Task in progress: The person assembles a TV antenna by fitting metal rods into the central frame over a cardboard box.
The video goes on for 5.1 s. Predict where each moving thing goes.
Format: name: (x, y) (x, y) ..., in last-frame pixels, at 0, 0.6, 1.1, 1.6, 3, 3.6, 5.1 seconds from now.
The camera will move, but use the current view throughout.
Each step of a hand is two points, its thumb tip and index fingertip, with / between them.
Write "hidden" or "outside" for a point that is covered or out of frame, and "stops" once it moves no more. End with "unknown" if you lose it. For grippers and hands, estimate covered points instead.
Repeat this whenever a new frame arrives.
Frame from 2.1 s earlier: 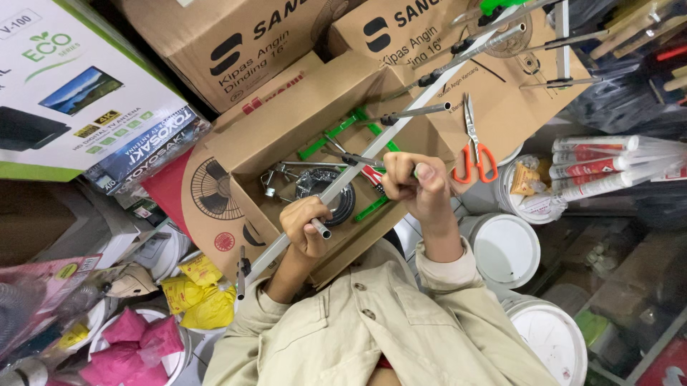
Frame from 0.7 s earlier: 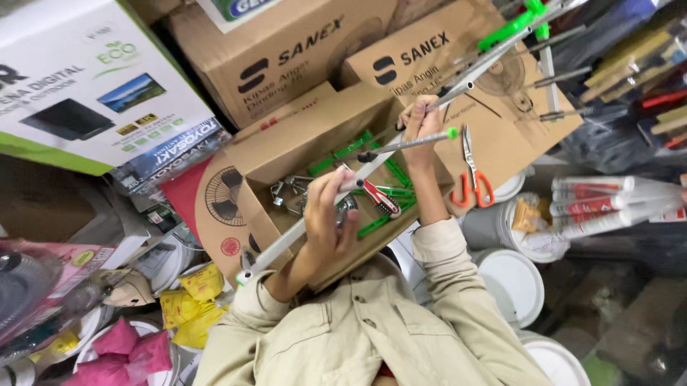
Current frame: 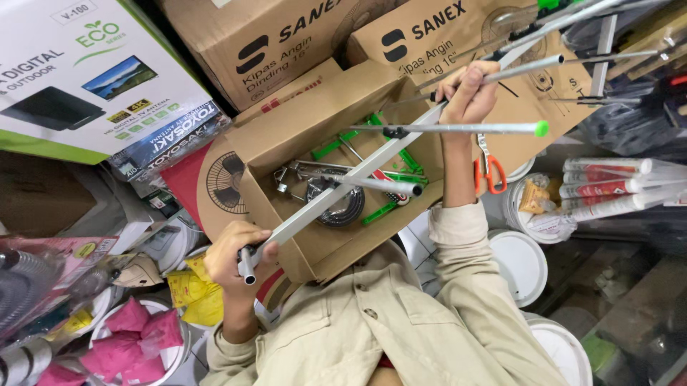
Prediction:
silver TV antenna with green fittings: (451, 104) (473, 109) (470, 129) (478, 122) (478, 112) (469, 109) (468, 112)
small green end cap: (542, 129) (498, 173) (507, 189) (535, 184) (558, 171) (579, 156) hidden
left hand: (274, 239)/(258, 237) (276, 220)/(278, 217) (297, 214)/(304, 210) (320, 223)/(320, 203) (327, 215)/(330, 196) (310, 238)/(318, 222) (324, 242)/(322, 230)
right hand: (475, 70)/(466, 74) (478, 99)/(471, 102) (463, 129)/(498, 119) (455, 124)/(495, 104) (388, 157)/(392, 153) (387, 206)/(389, 199) (329, 260)/(321, 232)

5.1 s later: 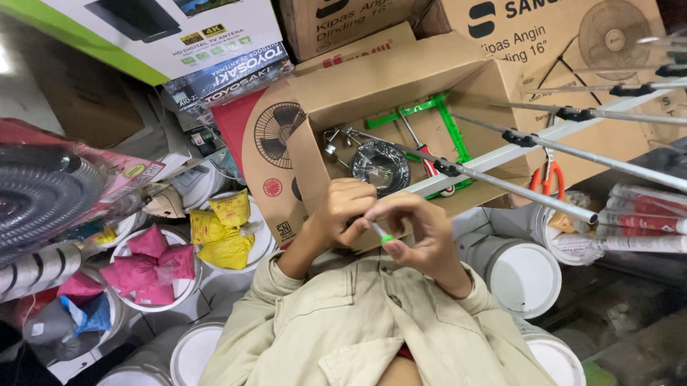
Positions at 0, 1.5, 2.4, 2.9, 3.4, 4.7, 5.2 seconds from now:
silver TV antenna with green fittings: (573, 124) (571, 134) (574, 135) (568, 140) (564, 145) stops
small green end cap: hidden (665, 206) (656, 203) (620, 207) (600, 208) (601, 213) (603, 215)
small green end cap: (386, 239) (349, 242) (349, 239) (341, 241) (337, 241) (337, 245) (339, 247)
small green end cap: hidden hidden hidden (518, 232) hidden (509, 232) (490, 230)
left hand: (375, 225)/(372, 212) (353, 229)/(361, 212) (351, 226)/(360, 211) (347, 229)/(357, 214) stops
right hand: (384, 245)/(379, 215) (462, 182)/(461, 175) (451, 161)/(450, 148) (521, 235)/(524, 219) (513, 242)/(516, 220) (530, 238)/(509, 219) (534, 239)/(487, 238)

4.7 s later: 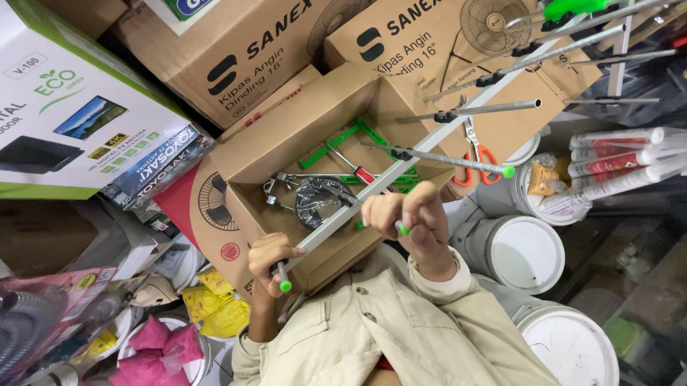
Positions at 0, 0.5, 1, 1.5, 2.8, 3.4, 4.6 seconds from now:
small green end cap: (509, 172) (510, 174) (512, 181) (506, 172) (516, 182) (519, 185) (512, 186)
small green end cap: (286, 286) (288, 288) (288, 289) (284, 285) (281, 284) (276, 276) (274, 276)
left hand: (283, 273)/(299, 251) (284, 275)/(300, 252) (285, 277)/(300, 253) (281, 273)/(298, 250) (280, 269)/(293, 247) (274, 262)/(289, 241) (268, 263)/(286, 241)
right hand: (419, 231)/(405, 216) (414, 234)/(400, 238) (404, 230)/(403, 243) (457, 257)/(410, 216) (480, 169)/(452, 152) (399, 165)/(401, 160) (386, 162)/(390, 156)

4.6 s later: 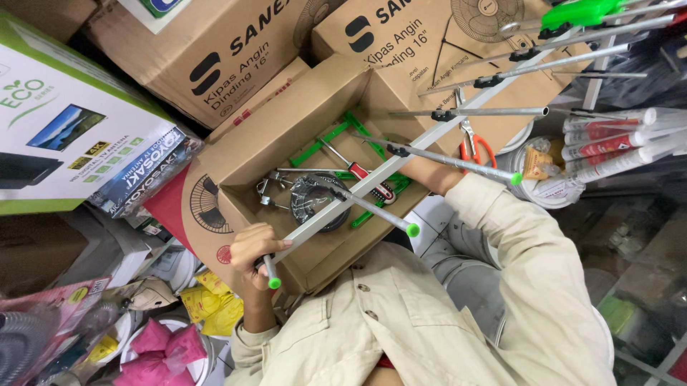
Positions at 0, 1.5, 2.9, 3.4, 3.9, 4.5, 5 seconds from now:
silver TV antenna with green fittings: (450, 122) (444, 116) (397, 141) (370, 169) (377, 177) stops
small green end cap: (516, 178) (472, 145) (326, 236) (324, 273) (356, 291) (353, 287) (355, 283)
small green end cap: (275, 283) (233, 261) (162, 295) (158, 339) (171, 327) (174, 320) (175, 318)
small green end cap: (413, 229) (356, 189) (212, 276) (214, 322) (254, 330) (254, 324) (254, 319)
left hand: (268, 270)/(285, 245) (240, 247)/(259, 228) (343, 182)/(342, 170) (344, 207)/(335, 177) (349, 205)/(347, 182) stops
right hand: (383, 156)/(387, 149) (452, 103)/(445, 108) (398, 131)/(392, 132) (376, 155)/(370, 154) (396, 181)/(389, 183) (418, 209)/(420, 202) (419, 240)/(424, 226)

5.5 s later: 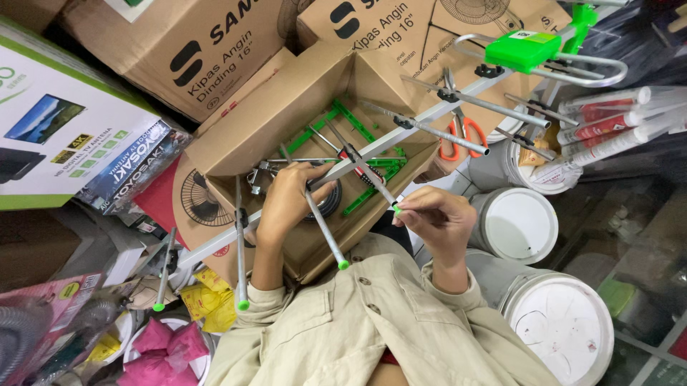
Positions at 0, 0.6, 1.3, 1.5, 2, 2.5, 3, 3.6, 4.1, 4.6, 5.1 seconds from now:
small green end cap: (343, 265) (346, 266) (346, 269) (346, 271) (346, 272) (346, 270) (348, 270) (347, 269) (347, 265) (333, 267) (318, 268)
small green end cap: (158, 308) (158, 307) (159, 308) (159, 309) (160, 308) (159, 309) (161, 309) (163, 308) (159, 307) (156, 306) (169, 294)
small green end cap: (243, 305) (246, 307) (246, 309) (245, 311) (245, 311) (245, 309) (247, 311) (248, 310) (247, 306) (233, 306) (228, 298)
small green end cap: (397, 210) (400, 209) (398, 208) (397, 209) (394, 206) (397, 208) (399, 209) (396, 208) (397, 204) (385, 204) (367, 208)
left hand: (332, 187)/(331, 164) (333, 187)/(332, 163) (332, 187)/(332, 162) (333, 188)/(333, 163) (334, 189)/(333, 164) (334, 187)/(332, 164) (335, 186)/(335, 163) (333, 186)/(332, 163) (334, 186)/(332, 164) (330, 185)/(327, 162) (325, 202)/(324, 156)
right hand: (401, 213)/(405, 207) (403, 209)/(405, 201) (410, 215)/(379, 205) (405, 213)/(381, 207) (405, 211)/(382, 210) (402, 207)/(381, 214) (411, 183)/(403, 174) (357, 127)/(347, 103) (376, 132)/(364, 116) (416, 160)/(410, 153) (453, 156)/(447, 143)

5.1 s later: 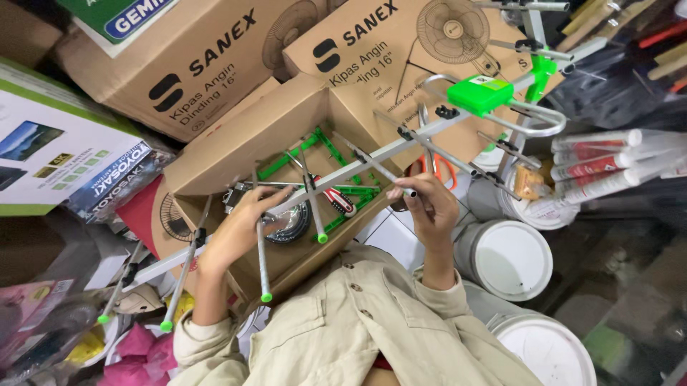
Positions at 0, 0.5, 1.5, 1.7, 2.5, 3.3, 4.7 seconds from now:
small green end cap: (266, 297) (252, 288) (264, 297) (264, 298) (268, 305) (264, 305) (271, 309)
small green end cap: (103, 320) (88, 311) (114, 310) (115, 313) (107, 322) (104, 315) (106, 322)
small green end cap: (166, 325) (145, 318) (169, 323) (168, 325) (168, 335) (164, 333) (169, 339)
small green end cap: (322, 238) (312, 224) (318, 237) (318, 238) (323, 244) (321, 246) (327, 249)
left hand: (285, 229)/(287, 184) (332, 354)/(335, 340) (369, 159)/(376, 145) (368, 161)/(375, 144) (368, 162)/(372, 148) stops
right hand: (405, 192)/(400, 179) (398, 177)/(392, 165) (427, 193)/(433, 190) (424, 201)/(431, 193) (413, 198)/(420, 187) (422, 194)/(404, 203) (393, 182)/(396, 174)

